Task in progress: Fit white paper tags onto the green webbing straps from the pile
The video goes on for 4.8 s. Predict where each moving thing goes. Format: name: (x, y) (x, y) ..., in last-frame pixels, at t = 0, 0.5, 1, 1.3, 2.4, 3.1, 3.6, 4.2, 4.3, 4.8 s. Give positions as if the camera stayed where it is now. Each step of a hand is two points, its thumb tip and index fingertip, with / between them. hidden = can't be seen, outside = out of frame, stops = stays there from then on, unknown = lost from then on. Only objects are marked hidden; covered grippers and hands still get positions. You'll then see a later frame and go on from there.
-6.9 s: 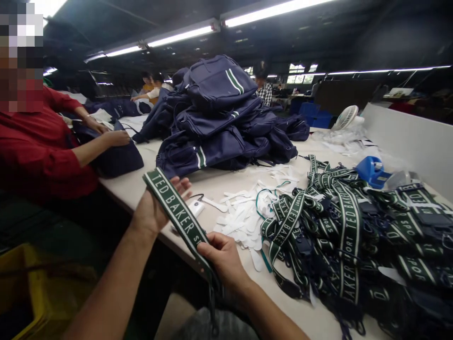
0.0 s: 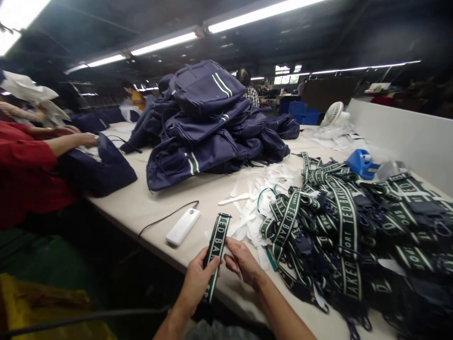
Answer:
green lettered webbing strap: (215, 253) (215, 266) (209, 263) (202, 256) (194, 254) (211, 261) (204, 262) (207, 266) (207, 272) (217, 268)
white paper tag: hidden (207, 247) (200, 249) (192, 245) (251, 238) (200, 249) (194, 249) (219, 272) (221, 276) (211, 260)
left hand: (222, 257)/(222, 255) (219, 264)/(219, 263) (211, 260)/(213, 259) (205, 257)/(203, 254) (192, 257)/(201, 255) (203, 278)/(203, 258) (208, 259)/(210, 260) (213, 261)/(214, 262) (213, 264)/(215, 263) (219, 268)/(221, 267)
right hand: (228, 243)/(218, 248) (216, 255)/(220, 266) (220, 253)/(216, 247) (215, 261)/(215, 257) (236, 241)/(229, 255) (213, 257)/(217, 269) (211, 262)/(215, 268) (220, 272)/(212, 269) (218, 272)/(211, 275) (217, 267)/(213, 271)

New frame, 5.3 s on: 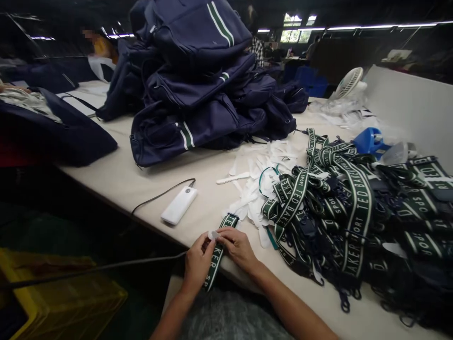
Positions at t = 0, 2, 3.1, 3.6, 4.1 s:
green lettered webbing strap: (219, 249) (219, 231) (216, 235) (214, 240) (213, 246)
left hand: (213, 239)/(215, 236) (205, 233)/(212, 238) (203, 229)/(208, 234) (201, 231)/(209, 235) (207, 226)/(211, 228)
right hand: (218, 237)/(213, 238) (214, 232)/(210, 236) (209, 231)/(216, 239) (211, 229)/(211, 237) (212, 227)/(208, 232)

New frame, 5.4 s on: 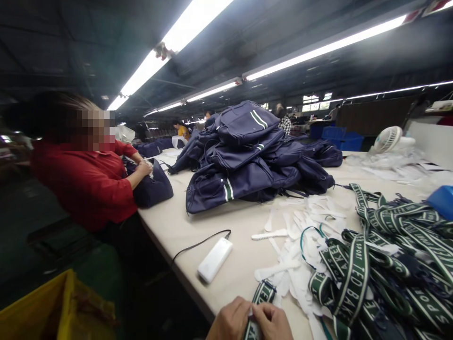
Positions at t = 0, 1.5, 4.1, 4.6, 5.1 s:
green lettered webbing strap: (357, 266) (357, 266) (360, 253) (414, 154) (378, 174)
left hand: (250, 311)/(253, 322) (246, 299)/(246, 302) unknown
right hand: (251, 304)/(253, 324) (257, 293)/(259, 300) (375, 158)/(376, 162) outside unknown

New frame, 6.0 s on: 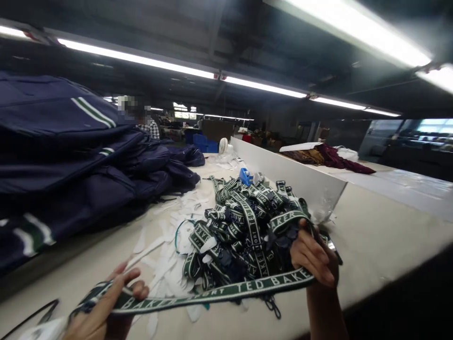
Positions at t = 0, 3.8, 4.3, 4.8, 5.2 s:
green lettered webbing strap: (237, 288) outside (178, 260) (132, 327) outside
right hand: (312, 229)/(306, 222) outside (161, 267)/(149, 259) outside/(91, 333) outside

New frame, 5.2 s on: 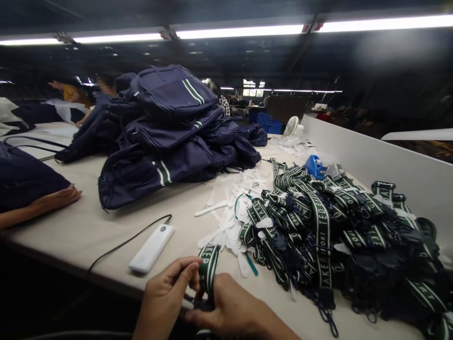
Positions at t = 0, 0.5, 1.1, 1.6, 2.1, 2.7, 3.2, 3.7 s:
green lettered webbing strap: (207, 272) (199, 279) (189, 287) (186, 291) (174, 266) (189, 277) (180, 285) (193, 287)

